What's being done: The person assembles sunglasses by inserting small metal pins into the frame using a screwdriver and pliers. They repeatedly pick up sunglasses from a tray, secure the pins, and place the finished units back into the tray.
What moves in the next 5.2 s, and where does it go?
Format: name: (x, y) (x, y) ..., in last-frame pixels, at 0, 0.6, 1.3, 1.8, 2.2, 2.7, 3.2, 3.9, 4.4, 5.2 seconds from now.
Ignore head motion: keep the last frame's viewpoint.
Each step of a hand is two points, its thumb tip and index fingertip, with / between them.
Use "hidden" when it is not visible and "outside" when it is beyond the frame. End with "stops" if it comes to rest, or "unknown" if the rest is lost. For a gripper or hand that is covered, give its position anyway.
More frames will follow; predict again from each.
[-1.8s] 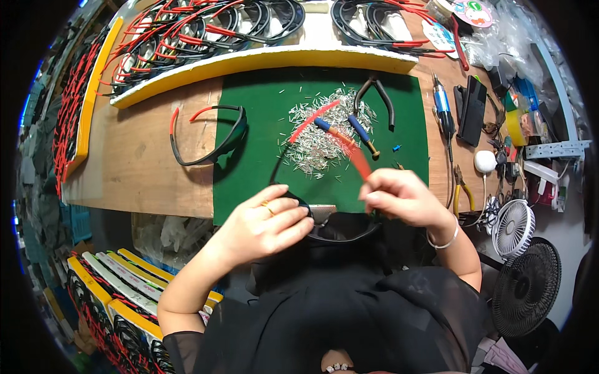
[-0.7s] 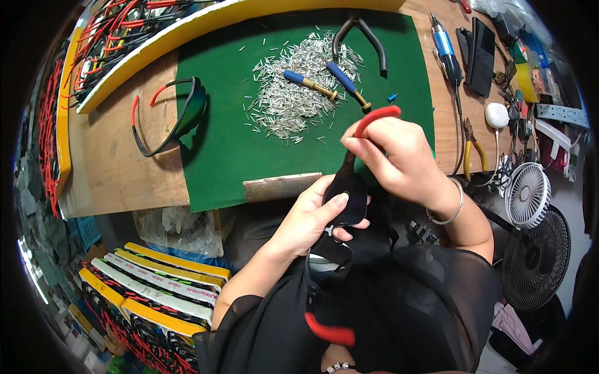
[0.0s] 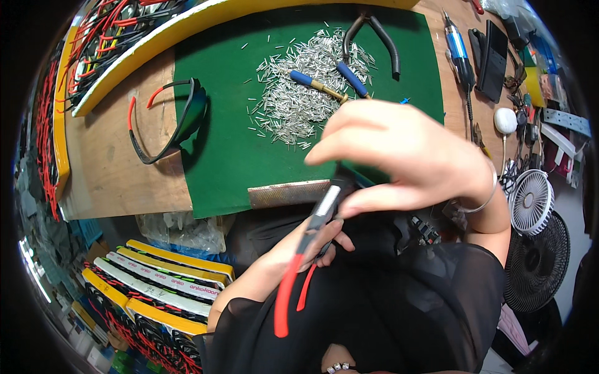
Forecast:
black sunglasses with red tips and mirrored lens: (332, 192) (291, 159) (286, 181) (287, 184) (289, 189) (291, 194) (306, 212) (297, 206) (307, 212) (274, 214)
blue and brass screwdriver: (315, 85) (315, 74) (372, 199) (372, 200) (363, 195) (362, 194) (369, 203) (365, 202) (378, 204) (357, 205)
left hand: (338, 219)/(346, 212) (339, 204)/(353, 207) (335, 198)/(350, 209) (337, 196)/(350, 209) (337, 195)/(350, 211) (336, 196)/(347, 212) (335, 200)/(348, 214) (337, 200)/(348, 211) (330, 201)/(341, 209) (327, 200)/(335, 197)
right hand: (345, 192)/(329, 149) (316, 82)/(325, 68) (371, 204)/(368, 196) (373, 200)/(374, 193) (365, 204)/(378, 201) (365, 203)/(374, 196) (375, 213)/(374, 209) (365, 215)/(376, 198) (369, 210)/(376, 196) (361, 208)/(365, 202)

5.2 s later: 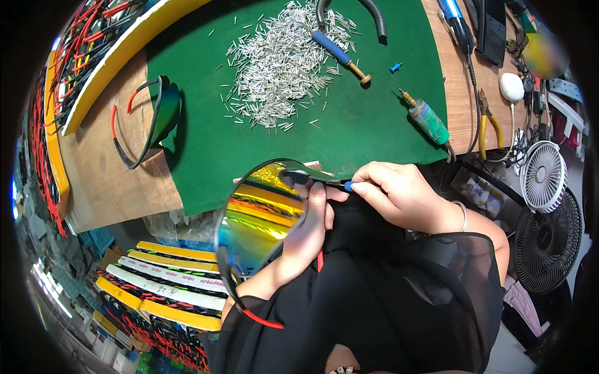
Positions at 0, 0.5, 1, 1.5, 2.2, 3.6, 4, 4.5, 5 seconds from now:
black sunglasses with red tips and mirrored lens: (264, 204) (284, 193) (314, 156) (296, 163) (295, 160) (295, 156) (302, 155) (283, 174) (247, 169)
blue and brass screwdriver: (353, 187) (350, 181) (364, 180) (362, 180) (364, 181) (360, 180) (365, 183) (382, 132) (354, 100)
left hand: (319, 184)/(329, 179) (310, 175)/(327, 182) (319, 170)/(335, 174) (317, 168)/(331, 179) (314, 166)/(328, 179) (314, 165)/(325, 180) (315, 166)/(326, 179) (316, 193)/(327, 201) (310, 183)/(322, 193)
right hand: (357, 190)/(361, 182) (355, 189)/(358, 177) (355, 193)/(361, 169) (354, 189)/(365, 174) (354, 187)/(364, 177) (357, 190)/(366, 178) (357, 187)/(365, 179) (378, 145)/(379, 126) (481, 122)/(493, 124)

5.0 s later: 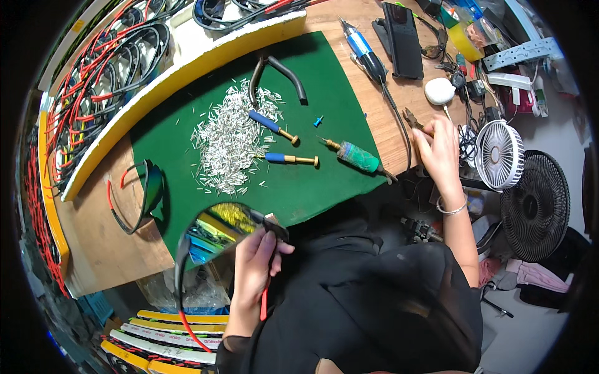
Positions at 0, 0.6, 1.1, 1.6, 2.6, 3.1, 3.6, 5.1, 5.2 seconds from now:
black sunglasses with red tips and mirrored lens: (220, 227) (247, 218) (290, 226) (287, 228) (313, 223) (301, 202) (298, 208) (218, 231) (217, 231)
yellow-handled cutting pliers: (418, 126) (334, 243) (332, 252) (329, 251) (413, 119) stops
green electric screwdriver: (357, 156) (357, 156) (357, 156) (357, 156) (357, 156) (357, 156) (357, 156) (315, 166) (315, 167)
left hand: (271, 231)/(283, 238) (269, 228)/(283, 231) (280, 238)/(282, 230) (265, 231)/(274, 234) (288, 230)/(296, 229) (286, 240)/(294, 230) (288, 238)/(297, 230) (251, 225)/(261, 235) (251, 225)/(262, 235)
right hand: (414, 138)/(426, 135) (339, 257)/(326, 233) (320, 261)/(306, 240) (324, 258)/(313, 239) (319, 225)/(306, 196) (301, 215)/(288, 205) (301, 218)/(291, 208) (304, 183)/(286, 163) (307, 185)/(287, 167)

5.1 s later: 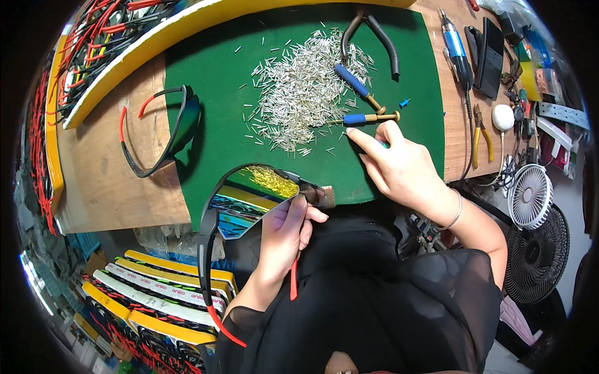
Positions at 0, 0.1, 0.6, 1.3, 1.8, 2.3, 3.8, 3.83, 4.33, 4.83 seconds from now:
black sunglasses with red tips and mirrored lens: (255, 192) (254, 191) (257, 185) (242, 175) (284, 182) (273, 178) (274, 163) (275, 162) (251, 152) (318, 170)
green electric screwdriver: (387, 147) (386, 148) (379, 154) (372, 156) (370, 207) (360, 203) hidden hidden (429, 137) (441, 148)
left hand: (298, 193)/(306, 207) (298, 193)/(307, 206) (300, 192)/(311, 201) (297, 188)/(315, 195) (306, 188)/(317, 202) (305, 187)/(318, 202) (303, 187)/(319, 198) (303, 187)/(318, 198) (311, 187)/(325, 201) (329, 211)/(329, 179)
right hand: (370, 161)/(358, 134) (372, 164)/(358, 138) (374, 170)/(349, 146) (364, 167)/(338, 150) (368, 214)/(343, 202) (358, 206)/(339, 192) (346, 204)/(337, 192) (346, 204)/(337, 192) (422, 135)/(427, 112) (336, 177)/(327, 161)

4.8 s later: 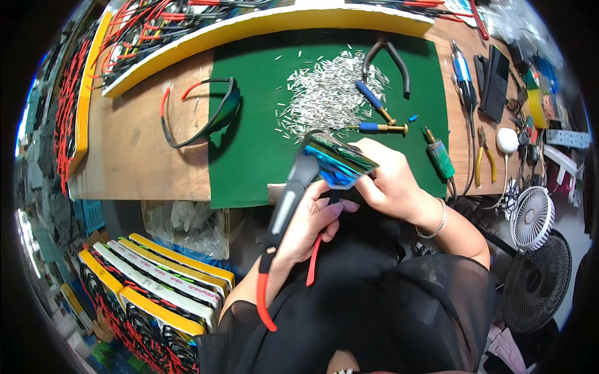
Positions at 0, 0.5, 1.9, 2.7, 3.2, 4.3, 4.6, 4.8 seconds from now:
black sunglasses with red tips and mirrored lens: (332, 161) (335, 140) (159, 167) stops
black sunglasses with red tips and mirrored lens: (221, 114) (221, 114) (254, 149) (269, 156) (277, 145) (290, 179) (290, 187) (291, 180)
blue and brass screwdriver: (380, 128) (380, 128) (380, 128) (380, 128) (379, 129) (364, 197) stops
left hand: (338, 203)/(341, 178) (333, 199)/(335, 179) (290, 168)/(284, 139) (317, 174)/(334, 176) (320, 181)/(338, 187) (331, 184)/(344, 195) stops
right hand: (347, 170)/(340, 155) (338, 153)/(336, 154) (326, 207)/(323, 180) (340, 227)/(332, 219) (380, 138)/(386, 127) (367, 203)/(371, 195) (364, 206)/(369, 200) (362, 204)/(366, 197)

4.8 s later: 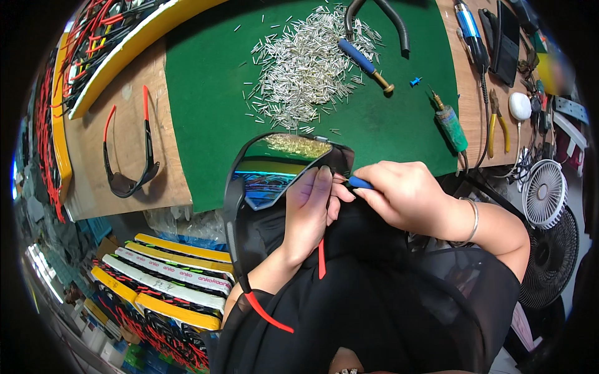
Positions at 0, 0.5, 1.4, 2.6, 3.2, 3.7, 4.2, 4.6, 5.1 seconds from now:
black sunglasses with red tips and mirrored lens: (276, 166) (274, 164) (287, 158) hidden (302, 155) (298, 154) (299, 152) (307, 154) hidden
blue and brass screwdriver: (363, 183) (348, 177) (357, 180) (376, 184) (376, 185) (374, 185) (363, 182) (373, 185) (378, 186)
right hand: (362, 192)/(366, 181) (363, 188)/(364, 177) (365, 193)/(374, 180) (366, 193)/(374, 169) (366, 190)/(379, 183) (366, 194)/(377, 177) (365, 190)/(378, 178) (369, 195)/(380, 179) (368, 192)/(375, 173)

